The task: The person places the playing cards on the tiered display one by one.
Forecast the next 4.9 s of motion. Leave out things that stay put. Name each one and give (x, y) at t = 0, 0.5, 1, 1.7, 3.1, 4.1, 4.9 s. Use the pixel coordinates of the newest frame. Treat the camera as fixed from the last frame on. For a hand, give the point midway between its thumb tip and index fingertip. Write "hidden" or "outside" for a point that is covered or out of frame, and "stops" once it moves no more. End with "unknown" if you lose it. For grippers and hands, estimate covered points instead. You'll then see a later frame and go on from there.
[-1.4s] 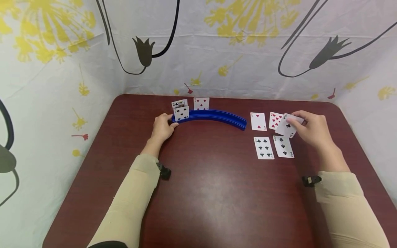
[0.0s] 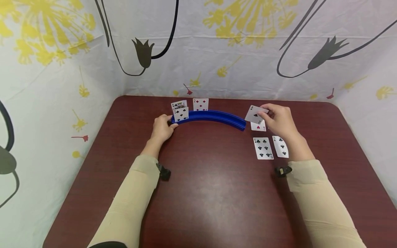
ace of spades card: (256, 115) (249, 114) (238, 114) (228, 114) (210, 113) (203, 113) (203, 113)
right hand: (263, 111) (255, 109) (244, 109) (234, 109) (215, 107) (207, 109) (209, 111)

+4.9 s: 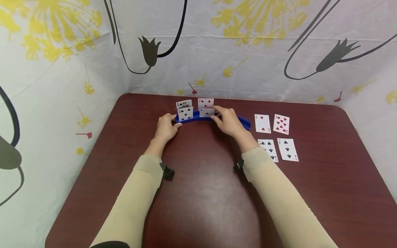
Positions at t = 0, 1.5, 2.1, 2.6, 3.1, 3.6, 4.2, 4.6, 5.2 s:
right hand: (214, 111) (249, 110) (264, 112) (275, 115) (282, 119) (285, 121) stops

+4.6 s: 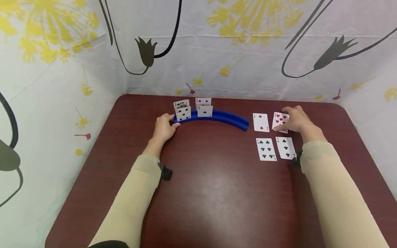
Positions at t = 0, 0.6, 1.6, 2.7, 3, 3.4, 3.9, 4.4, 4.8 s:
eight of hearts card: (280, 122) (281, 121) (286, 117) (283, 107) (280, 106) (275, 105) (265, 103) (257, 102) (251, 102)
right hand: (282, 120) (283, 120) (296, 109) (293, 102) (291, 100) (285, 99) (275, 98) (267, 97) (260, 96)

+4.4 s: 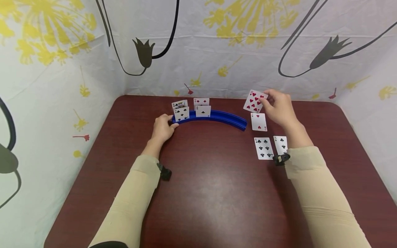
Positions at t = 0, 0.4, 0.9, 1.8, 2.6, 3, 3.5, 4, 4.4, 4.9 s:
eight of hearts card: (255, 101) (249, 101) (239, 102) (226, 105) stops
right hand: (264, 96) (257, 96) (247, 96) (233, 100) (236, 106) (246, 107) (257, 110) (265, 114) (270, 118) (275, 123)

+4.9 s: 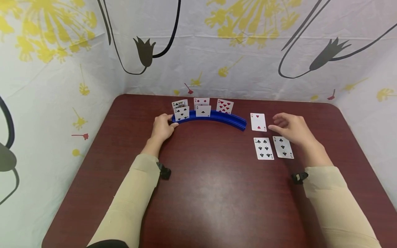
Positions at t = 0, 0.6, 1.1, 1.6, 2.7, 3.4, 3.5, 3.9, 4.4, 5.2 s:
three of clubs card: (283, 147) (283, 147) (284, 147) (286, 144) (285, 130) (275, 124) (274, 123) (266, 120) (257, 117) (246, 113)
right hand: (275, 124) (279, 133) (284, 143) (285, 143) (291, 127) (281, 121) (279, 120) (272, 115) (264, 112) (251, 109)

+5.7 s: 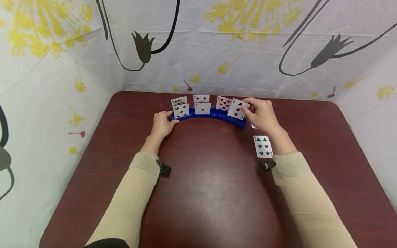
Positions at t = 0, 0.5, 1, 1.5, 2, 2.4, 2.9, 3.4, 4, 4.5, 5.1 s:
three of clubs card: (238, 110) (231, 110) (226, 110) (224, 110) stops
right hand: (245, 105) (237, 105) (233, 106) (230, 107) (230, 110) (235, 112) (244, 112) (253, 113) (260, 119) (263, 127) (264, 138)

